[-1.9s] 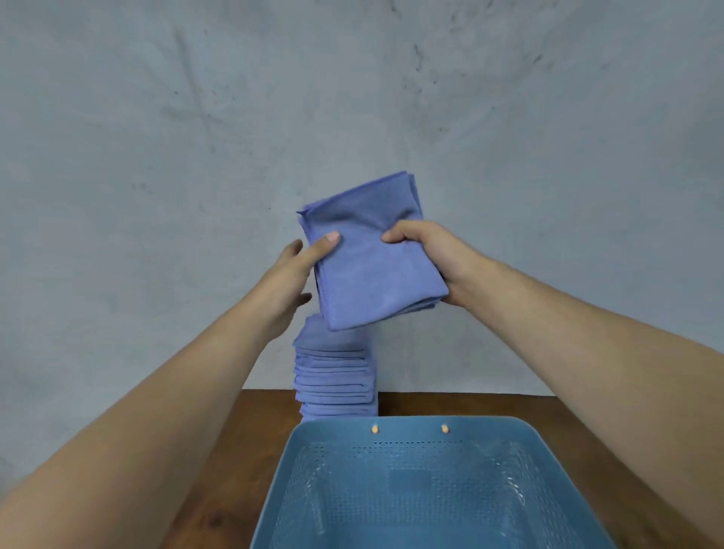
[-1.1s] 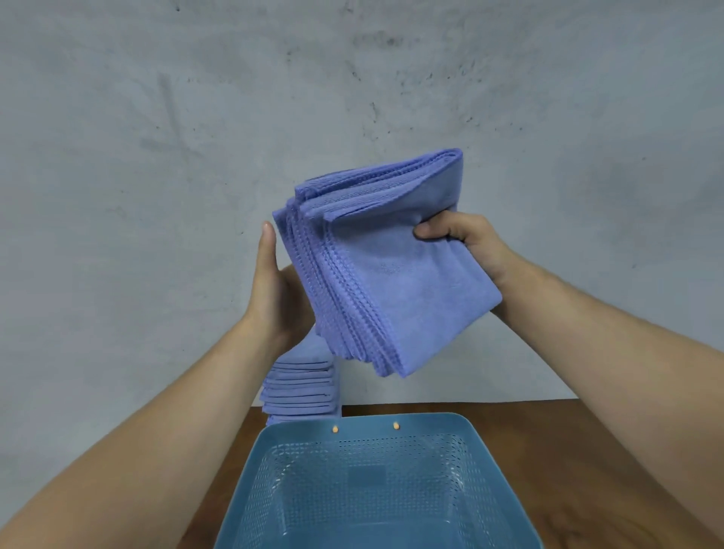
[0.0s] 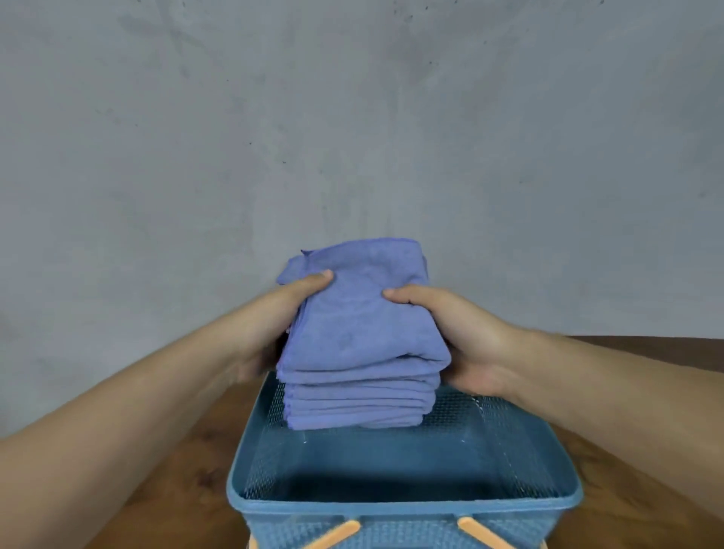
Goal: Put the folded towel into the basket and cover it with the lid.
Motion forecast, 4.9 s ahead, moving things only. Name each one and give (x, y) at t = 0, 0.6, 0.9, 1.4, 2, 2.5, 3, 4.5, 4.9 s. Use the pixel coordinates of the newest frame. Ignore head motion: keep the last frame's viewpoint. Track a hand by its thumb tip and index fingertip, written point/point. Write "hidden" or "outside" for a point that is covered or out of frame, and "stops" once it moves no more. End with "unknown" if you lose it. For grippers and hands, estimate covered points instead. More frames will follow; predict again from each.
bundle of folded purple towels: (362, 334) (358, 444) (357, 446) (345, 448) (353, 427) (340, 453) stops
bundle of folded purple towels: (296, 293) (296, 293) (296, 293) (296, 293) (296, 293) (296, 293) (296, 293) (438, 300) (457, 407)
left hand: (338, 276)/(347, 299) (333, 331)/(328, 320) (339, 352)/(337, 340) (337, 355)/(335, 341) (326, 333)/(332, 332) (316, 310)/(329, 310) (319, 267)/(318, 273) (408, 261)/(419, 278) (429, 386)/(434, 363)
right hand: (384, 296)/(365, 311) (356, 421)/(367, 448) (344, 437)/(366, 444) (312, 455)/(351, 441) (305, 470)/(293, 434) (348, 339)/(351, 349) (337, 264)/(362, 278) (448, 278)/(435, 257) (473, 387)/(456, 370)

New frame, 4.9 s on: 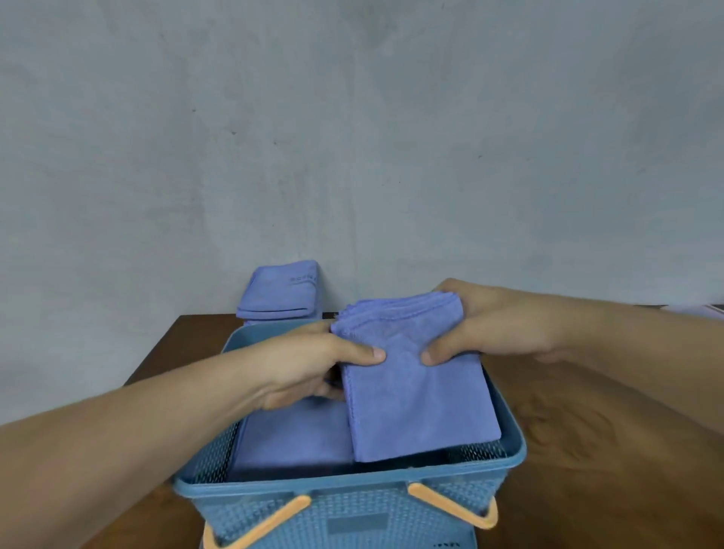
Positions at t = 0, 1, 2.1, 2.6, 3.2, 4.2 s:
bundle of folded purple towels: (414, 379) (418, 425) (417, 435) (425, 425) stops
bundle of folded purple towels: (281, 291) (281, 291) (281, 291) (281, 291) (283, 291) (261, 218)
folded purple towel with logo: (281, 285) (281, 285) (281, 285) (281, 285) (284, 285) (269, 226)
left hand: (386, 360)/(391, 338) (373, 404)/(372, 397) (321, 475)/(336, 379) (328, 364)/(332, 329) (273, 298)/(279, 294) (238, 207)/(242, 189)
right hand: (427, 358)/(412, 343) (419, 397)/(369, 369) (374, 450)/(373, 394) (335, 322)/(342, 324) (289, 286)/(309, 294) (280, 216)/(273, 170)

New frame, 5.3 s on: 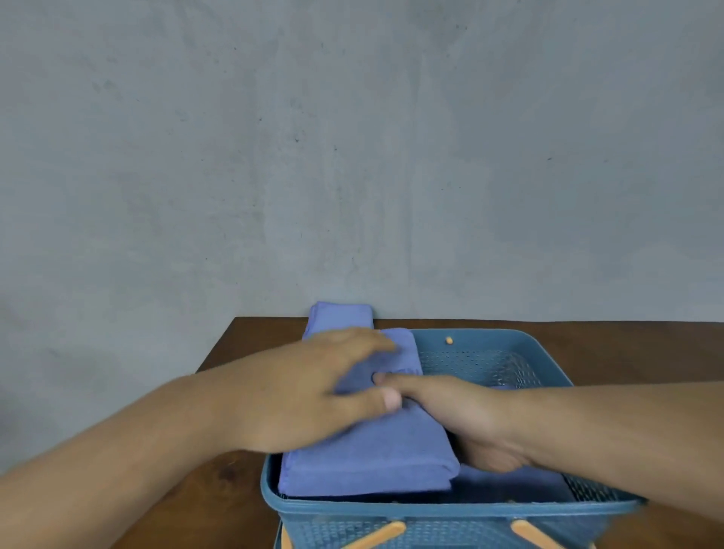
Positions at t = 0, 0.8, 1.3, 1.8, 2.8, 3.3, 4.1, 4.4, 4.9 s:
bundle of folded purple towels: (368, 428) (368, 422) (379, 417) stops
bundle of folded purple towels: (339, 318) (339, 318) (339, 318) (340, 292) (578, 375) (562, 427) (539, 445) (586, 480) (586, 480)
folded purple towel with logo: (368, 419) (368, 413) (378, 408) (378, 408) (378, 408) (378, 408) (378, 408) (385, 397) (479, 370)
left hand: (398, 391)/(397, 332) (396, 357)/(389, 327) (402, 359)/(376, 310) (402, 370)/(379, 313) (476, 349)/(480, 348) (471, 404)/(445, 369) (479, 426)/(466, 346) (444, 455)/(430, 411) (439, 365)/(434, 346)
right hand: (371, 372)/(359, 403) (423, 292)/(416, 298) (361, 322)/(383, 329) (346, 308)/(352, 304) (564, 332)/(547, 355) (533, 389)/(535, 388) (527, 467)/(470, 399) (410, 378)/(428, 399) (495, 337)/(497, 349)

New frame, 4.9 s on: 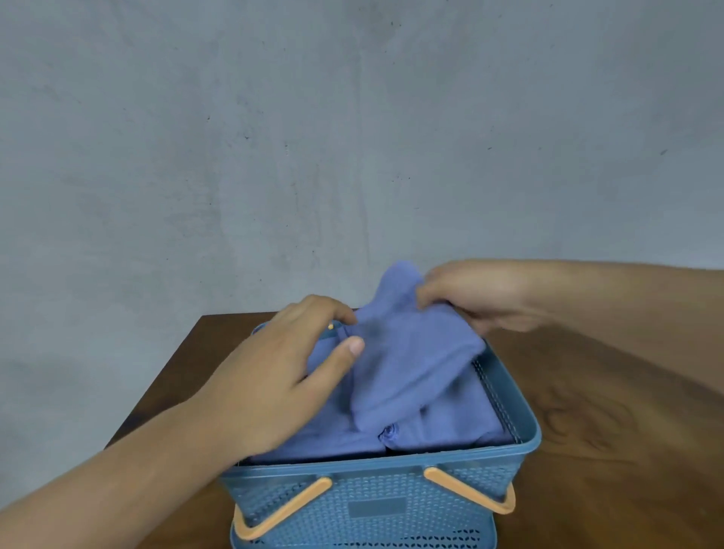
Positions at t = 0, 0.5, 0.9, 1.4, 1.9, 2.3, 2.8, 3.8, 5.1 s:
folded purple towel with logo: (409, 345) (435, 389) (430, 386) (458, 391) stops
blue basket with orange handles: (376, 430) (376, 430) (376, 430) (376, 430) (374, 438) (381, 409) (396, 297) (400, 326) (400, 326)
blue perforated lid: (371, 540) (371, 540) (371, 540) (371, 540) (371, 540) (371, 540) (371, 540) (373, 500) (407, 225)
left hand: (354, 339)/(358, 324) (365, 375)/(362, 325) (356, 396)/(354, 346) (378, 411)/(362, 345) (261, 334)/(269, 325) (233, 287)/(261, 292) (299, 221)/(310, 235) (271, 419)/(273, 437) (294, 234)/(299, 241)
right hand: (423, 315)/(423, 325) (389, 402)/(363, 353) (400, 446)/(375, 383) (404, 425)/(382, 357) (448, 343)/(460, 299) (484, 278)/(440, 309) (465, 216)/(437, 238) (476, 370)/(472, 409) (497, 213)/(481, 221)

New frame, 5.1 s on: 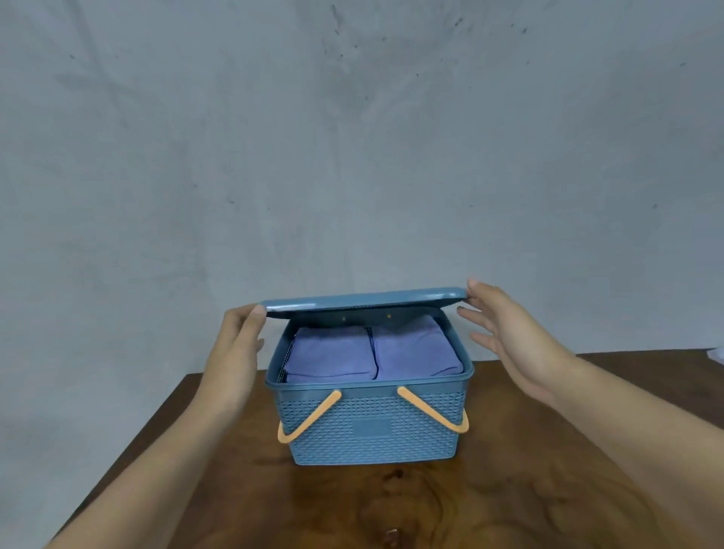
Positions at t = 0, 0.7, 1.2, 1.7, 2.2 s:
blue basket with orange handles: (371, 391) (371, 391) (370, 415) (332, 424) (212, 410)
blue perforated lid: (364, 301) (366, 349) (361, 353) (323, 362) (197, 356)
left hand: (258, 306)/(267, 310) (285, 372)/(288, 362) (285, 387)/(293, 365) (244, 389)/(255, 366) (187, 503)/(161, 475)
right hand: (469, 281)/(456, 287) (452, 363)/(452, 346) (441, 343)/(435, 327) (402, 357)/(406, 336) (246, 358)/(289, 325)

